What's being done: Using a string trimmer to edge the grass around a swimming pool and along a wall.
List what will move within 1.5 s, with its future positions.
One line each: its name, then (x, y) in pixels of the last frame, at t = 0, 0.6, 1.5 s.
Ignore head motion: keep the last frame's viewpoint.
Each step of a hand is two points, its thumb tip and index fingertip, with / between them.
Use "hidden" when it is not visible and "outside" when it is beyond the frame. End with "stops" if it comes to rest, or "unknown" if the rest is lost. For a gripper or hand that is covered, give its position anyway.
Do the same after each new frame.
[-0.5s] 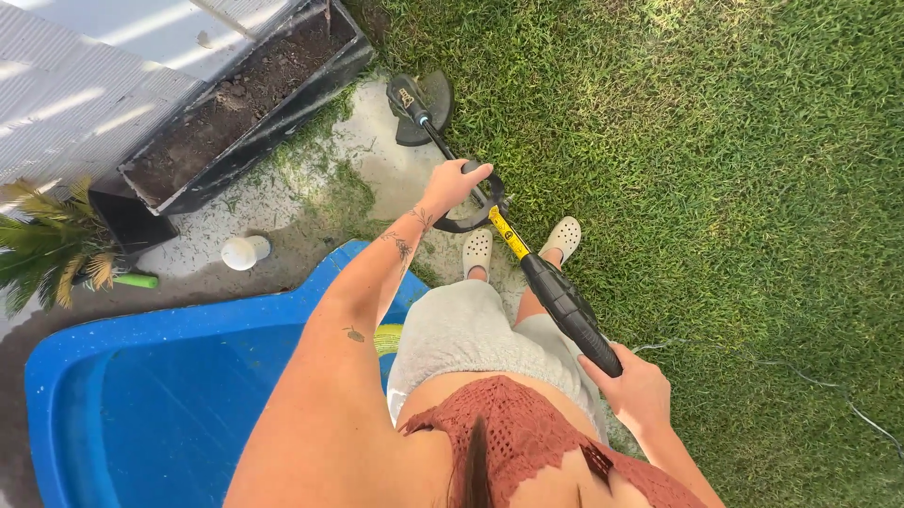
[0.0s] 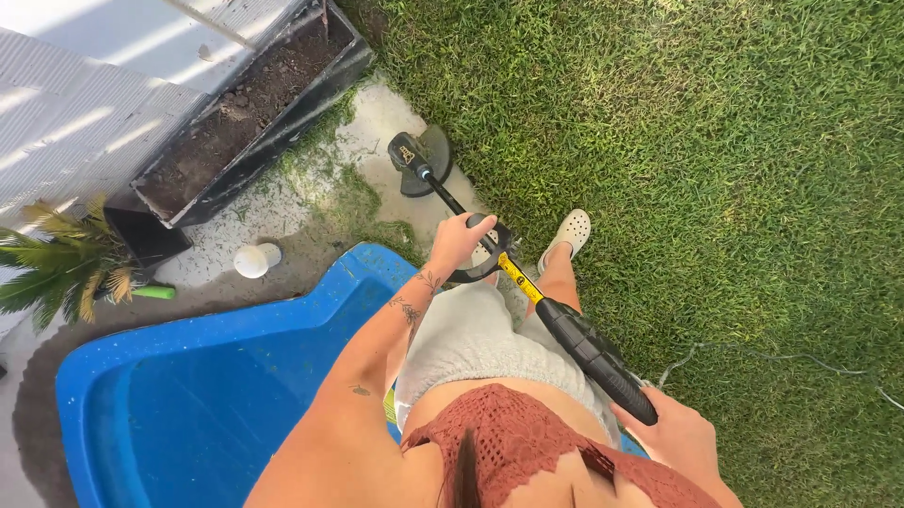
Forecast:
black and yellow string trimmer: (517, 277) (568, 247) (778, 201)
left hand: (493, 218)/(478, 240) (538, 190)/(512, 211) (739, 138)/(713, 165)
right hand: (616, 409)/(629, 403) (665, 382)/(675, 370) outside

